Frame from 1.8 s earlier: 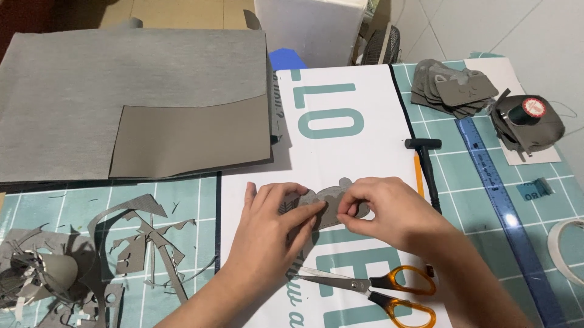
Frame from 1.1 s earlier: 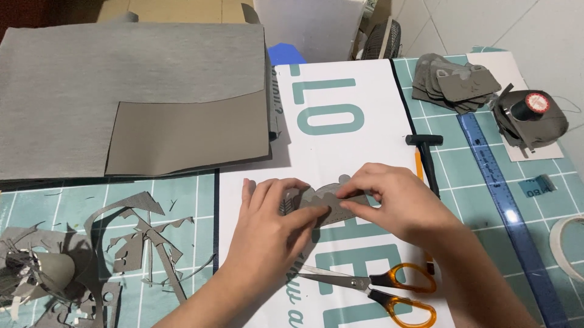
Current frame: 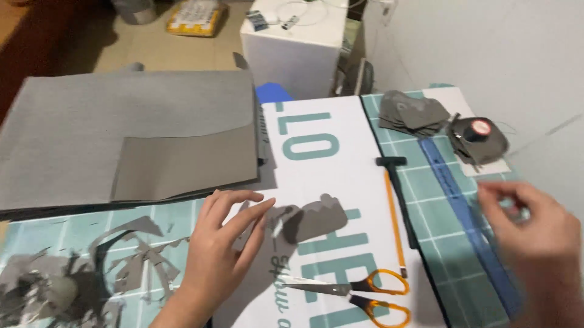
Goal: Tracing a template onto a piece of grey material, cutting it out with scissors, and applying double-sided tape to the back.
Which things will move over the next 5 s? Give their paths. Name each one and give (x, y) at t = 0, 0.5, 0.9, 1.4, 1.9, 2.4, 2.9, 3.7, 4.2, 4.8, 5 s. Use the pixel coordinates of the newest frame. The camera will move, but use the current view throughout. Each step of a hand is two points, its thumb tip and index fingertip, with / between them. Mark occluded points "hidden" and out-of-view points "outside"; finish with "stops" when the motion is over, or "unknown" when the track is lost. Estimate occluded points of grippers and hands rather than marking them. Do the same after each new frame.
white double-sided tape roll: hidden (531, 223) (308, 210) (308, 219) (303, 215) (287, 255) (315, 263) (307, 276) (305, 258) (342, 263) (333, 262)
left hand: (259, 219)/(270, 204) (284, 236)/(295, 222) (260, 229)/(274, 197) (276, 239)/(276, 226) (275, 226)/(283, 212) (265, 232)/(273, 213) (284, 251)/(274, 199) (307, 323)/(301, 227) (306, 298)/(292, 202) (294, 302)/(308, 225) (293, 282)/(311, 256)
right hand: (481, 198)/(482, 192) (521, 245)/(532, 245) (343, 231)/(337, 236) (337, 232)/(325, 214) (332, 242)/(332, 206) (322, 303)/(310, 265) (309, 327)/(295, 312) (319, 271)/(321, 242) (333, 243)/(320, 217) (351, 243)/(352, 230) (354, 247)/(353, 233)

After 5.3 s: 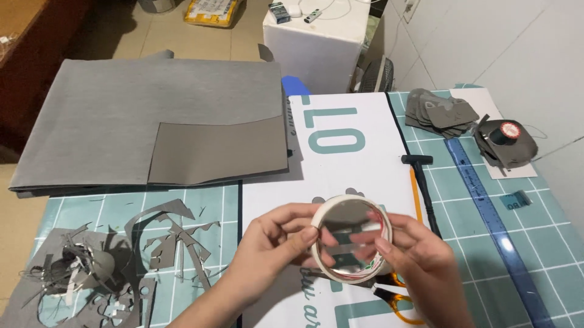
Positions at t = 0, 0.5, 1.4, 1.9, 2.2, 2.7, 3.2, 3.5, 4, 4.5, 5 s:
white double-sided tape roll: (351, 239) (334, 226) (318, 239) (315, 245) (315, 252) (321, 256) (322, 258) stops
left hand: (317, 235)/(331, 215) (335, 258)/(344, 228) (296, 212)/(317, 212) (329, 272)/(340, 229) (335, 275)/(337, 251) (342, 266)/(341, 246) (340, 260)/(341, 246) stops
right hand: (375, 241)/(369, 217) (360, 238)/(353, 218) (339, 276)/(340, 267) (334, 285)/(345, 275) (332, 284)/(343, 274) (342, 277)/(350, 275) (347, 275)/(351, 271) (349, 279)/(351, 270) (350, 289)/(350, 276) (349, 280)/(350, 274) (362, 269)/(367, 271)

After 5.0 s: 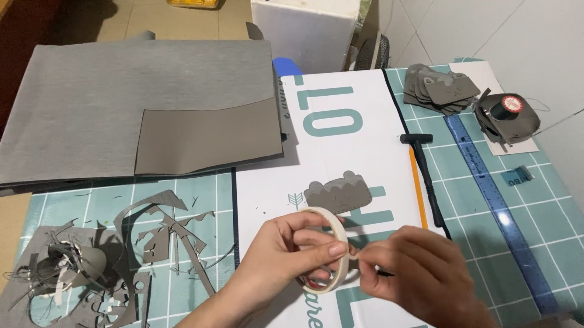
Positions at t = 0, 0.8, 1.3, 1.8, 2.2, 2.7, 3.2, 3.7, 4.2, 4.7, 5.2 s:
white double-sided tape roll: (323, 250) (345, 285) (339, 277) (341, 251) (336, 249) (293, 222) (297, 222) (300, 225) stops
orange-handled scissors: (371, 266) (371, 266) (371, 266) (371, 266) (371, 266) (372, 266) (391, 275) (421, 265) (382, 270) stops
left hand: (343, 249)/(340, 233) (347, 273)/(328, 245) (335, 276)/(339, 266) (341, 256)/(339, 252) (339, 252)/(331, 259) (303, 219)/(299, 202) (306, 228)/(317, 202) (312, 233)/(324, 209) (316, 236)/(325, 211) (317, 237)/(321, 203) (318, 235)/(317, 196)
right hand: (362, 257)/(367, 260) (373, 270)/(378, 268) (385, 258)/(389, 257) (368, 262)/(381, 265) (375, 273)/(386, 262) (410, 292)/(408, 253) (421, 321)/(422, 282) (416, 310)/(416, 280) (380, 316)/(385, 286) (379, 319)/(391, 303) (379, 311)/(399, 309)

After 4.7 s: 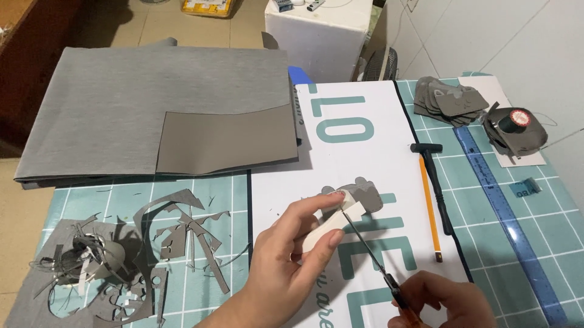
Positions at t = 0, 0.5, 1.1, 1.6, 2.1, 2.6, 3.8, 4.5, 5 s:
white double-sided tape roll: (327, 220) (327, 220) (277, 193) (243, 193) stops
orange-handled scissors: (388, 277) (391, 278) (423, 255) (398, 272) (384, 278) (379, 280) (394, 286) stops
small piece of white tape: hidden hidden hidden (354, 210) (335, 229) (334, 237) (341, 230) stops
left hand: (336, 234)/(339, 202) (336, 233)/(335, 195) (302, 204)/(303, 185) (256, 216)/(247, 209) (313, 206)/(324, 222) (336, 238)/(331, 242) (329, 222)/(328, 236) stops
right hand: (387, 322)/(399, 307) (387, 314)/(407, 313) (409, 290)/(424, 282) (395, 310)/(411, 304) (400, 312)/(414, 300) (399, 298)/(414, 297) outside/(406, 310) stops

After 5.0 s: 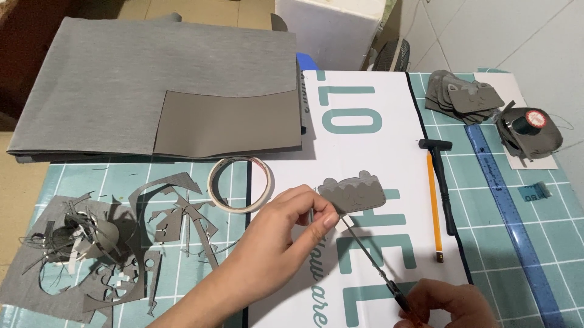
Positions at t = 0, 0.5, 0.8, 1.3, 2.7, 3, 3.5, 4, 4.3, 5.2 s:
orange-handled scissors: (389, 283) (388, 283) (389, 281) (393, 270) (377, 277) (373, 280) (373, 279) (375, 272) (374, 271) (382, 272)
small piece of white tape: (343, 223) (342, 221) (342, 221) (355, 204) (322, 235) (319, 237) (321, 234) (344, 202) stops
left hand: (330, 215)/(330, 229) (329, 212)/(329, 228) (329, 213)/(328, 228) (254, 178)/(250, 192) (316, 218)/(314, 228) (315, 232)/(305, 246) (314, 232)/(302, 238) (329, 204)/(338, 207) stops
right hand: (395, 327)/(402, 311) (398, 327)/(406, 313) outside/(407, 317) (395, 313)/(402, 302) (380, 307)/(411, 293) (379, 310)/(406, 296) (377, 311)/(405, 298) (362, 310)/(389, 308) (363, 311)/(396, 313) (368, 308)/(393, 311)

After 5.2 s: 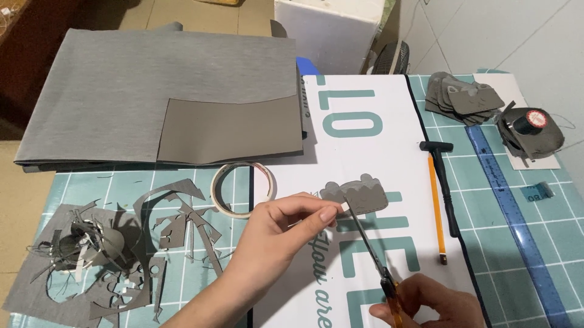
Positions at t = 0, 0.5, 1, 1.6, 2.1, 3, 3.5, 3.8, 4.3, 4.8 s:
orange-handled scissors: (385, 276) (393, 259) (377, 270) (372, 274) (363, 279) (358, 272) stops
small piece of white tape: (344, 207) (323, 170) (321, 181) (326, 182) (328, 182) (331, 180) (328, 181) (328, 180) (327, 172) (333, 179)
tiny grey cutout piece: hidden hidden hidden hidden hidden (360, 200) (342, 223) (341, 223) (346, 222) (357, 220)
left hand: (330, 212)/(343, 211) (319, 202)/(324, 175) (327, 226)/(324, 187) (329, 231)/(329, 189) (325, 216)/(329, 186) (335, 222)/(331, 186) (336, 223)/(329, 187) (336, 222)/(327, 185) (338, 224)/(323, 176) (332, 211)/(333, 185)
right hand: (372, 313)/(397, 315) (382, 287)/(412, 274) (375, 294)/(409, 279) (379, 309)/(408, 287) (393, 309)/(402, 270) (366, 209)/(364, 204) (352, 230)/(343, 225) (350, 230)/(341, 226) (354, 234)/(345, 230) (363, 225)/(358, 228)

